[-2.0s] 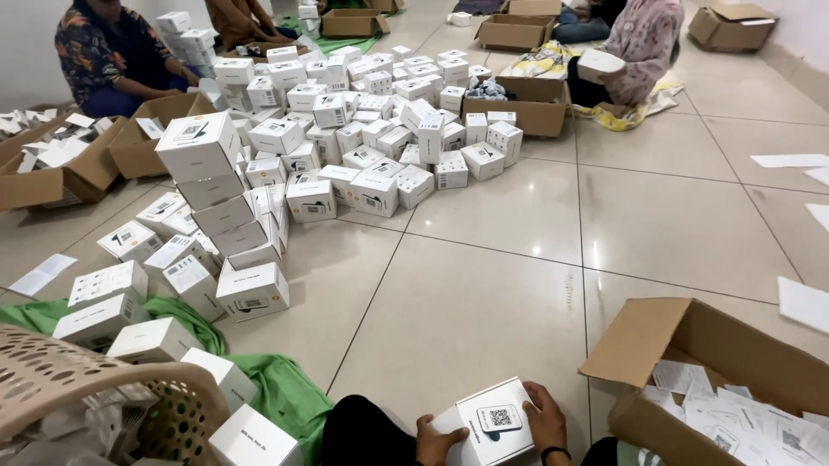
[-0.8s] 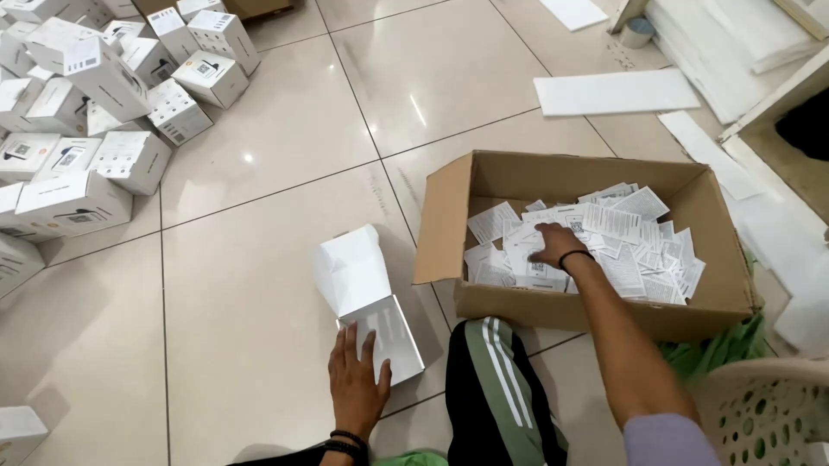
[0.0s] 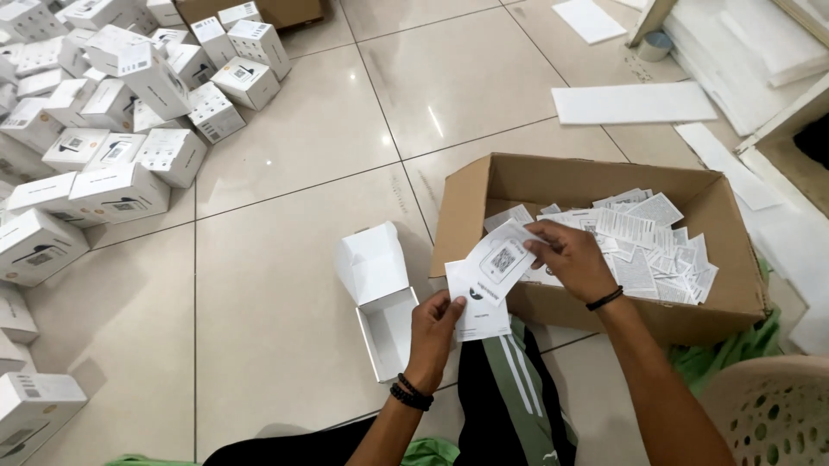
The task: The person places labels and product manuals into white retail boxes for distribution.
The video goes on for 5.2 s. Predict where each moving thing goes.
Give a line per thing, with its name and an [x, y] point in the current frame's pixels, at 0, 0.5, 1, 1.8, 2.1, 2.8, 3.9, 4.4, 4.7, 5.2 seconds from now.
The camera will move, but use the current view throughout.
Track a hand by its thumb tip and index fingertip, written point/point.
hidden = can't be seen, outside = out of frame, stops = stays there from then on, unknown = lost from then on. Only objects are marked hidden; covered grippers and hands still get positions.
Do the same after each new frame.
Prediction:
manual and QR code label bunch: [487, 280] [395, 332] [398, 328] hidden hidden hidden hidden hidden hidden hidden
printed paper leaflet: hidden hidden [542, 230] [386, 330] [396, 326] [396, 326] [396, 326] [396, 326] hidden hidden
folded white cardboard insert: hidden hidden hidden hidden hidden hidden [682, 420] [394, 318] [408, 335] [403, 319]
left hand: [467, 299]/[471, 310] [367, 334]/[352, 322] [411, 344]/[397, 318] [371, 384]/[363, 364] outside/[267, 454] outside/[725, 448] [636, 411]/[648, 373] [372, 311]/[361, 295] [388, 324]/[380, 312] [370, 336]/[372, 316]
right hand: [527, 246]/[524, 233] [401, 303]/[397, 291] [542, 204]/[540, 199] [402, 306]/[399, 293] [293, 430]/[277, 399] [749, 408]/[775, 398] [755, 446]/[743, 447] [421, 355]/[421, 342] [425, 381]/[417, 368] [418, 375]/[410, 354]

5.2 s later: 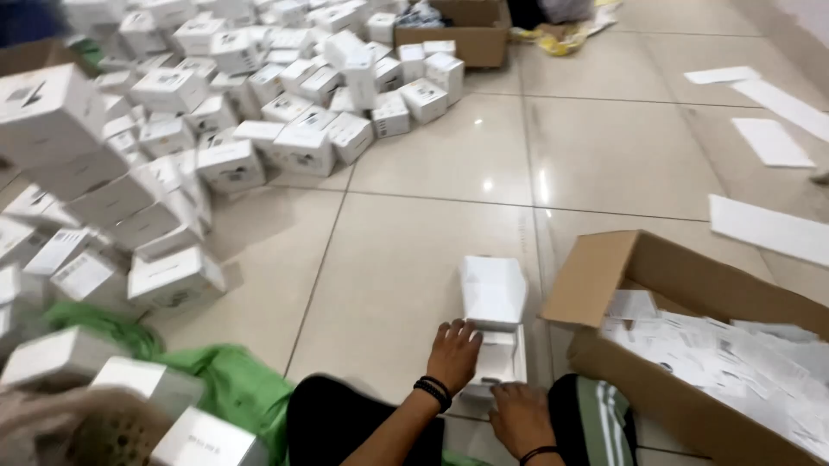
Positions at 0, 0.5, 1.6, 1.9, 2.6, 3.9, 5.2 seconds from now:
white retail box: [495, 344] [495, 344] [495, 344] [495, 344] [495, 344] [495, 344] [479, 355]
white cardboard insert with hole: hidden outside outside [409, 431] [505, 363] [493, 369] [486, 358]
left hand: [461, 357]/[469, 341] outside outside [395, 411]/[388, 373] [494, 380]/[474, 324] [474, 394]/[467, 343] [484, 380]/[492, 341]
right hand: [493, 413]/[491, 390] outside outside/[304, 446] [438, 400]/[430, 378] [530, 345]/[525, 329] [509, 399]/[504, 368] [509, 403]/[515, 350]

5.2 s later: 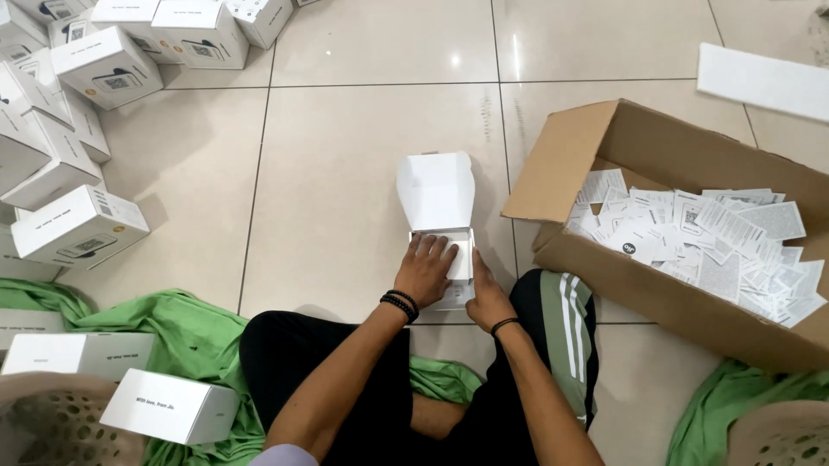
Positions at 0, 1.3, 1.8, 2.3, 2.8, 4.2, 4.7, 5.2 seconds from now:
white retail box: [440, 259] [422, 268] [427, 253] [435, 259] [444, 272] hidden hidden hidden
white retail box: [201, 35] [201, 35] [201, 35] [201, 35] [201, 35] [202, 20] [295, 141] [395, 262]
white cardboard insert with hole: [448, 261] [430, 263] [426, 253] hidden hidden hidden hidden hidden
left hand: [448, 283]/[454, 243] [432, 282]/[429, 254] [354, 179]/[387, 182] [422, 261]/[394, 236] [401, 259]/[406, 240] [211, 38]/outside [316, 170]/[330, 132] [416, 289]/[418, 251]
right hand: [475, 300]/[479, 248] [456, 308]/[458, 277] [485, 167]/[456, 176] [457, 259]/[470, 233] [485, 263]/[480, 241] [393, 153]/[412, 119] [401, 186]/[413, 157] unknown

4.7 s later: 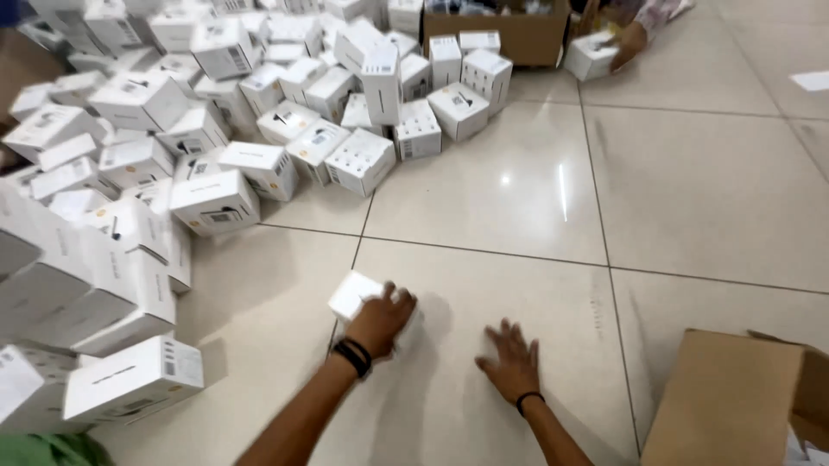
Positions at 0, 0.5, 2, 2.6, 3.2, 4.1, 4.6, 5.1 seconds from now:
white retail box: [369, 308] outside [508, 460] outside [523, 462] stops
white manual with round logo: hidden hidden outside [785, 465] outside outside hidden hidden
left hand: [383, 339]/[406, 298] outside [490, 436]/[464, 400] outside/[510, 426] outside/[487, 430] outside/[480, 438] outside/[530, 462] outside

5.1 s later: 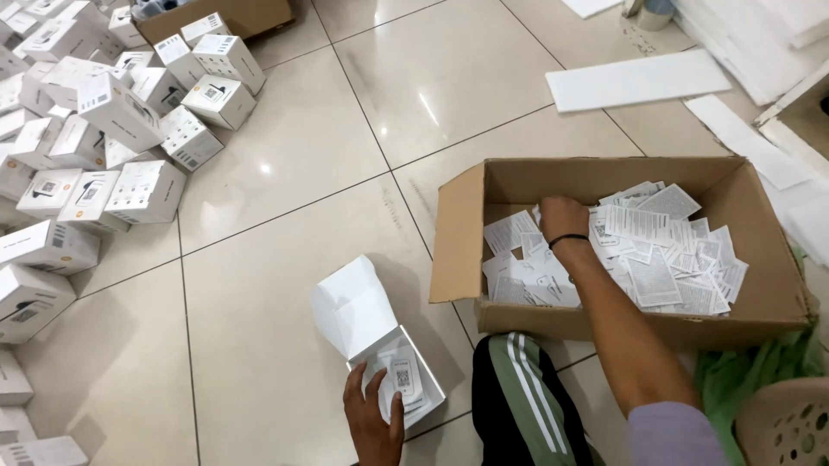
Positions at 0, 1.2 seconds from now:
printed paper leaflet: [541, 217] [393, 403]
left hand: [396, 396]/[382, 374] [440, 433]/[437, 414]
right hand: [546, 211]/[545, 215] [529, 264]/[532, 242]

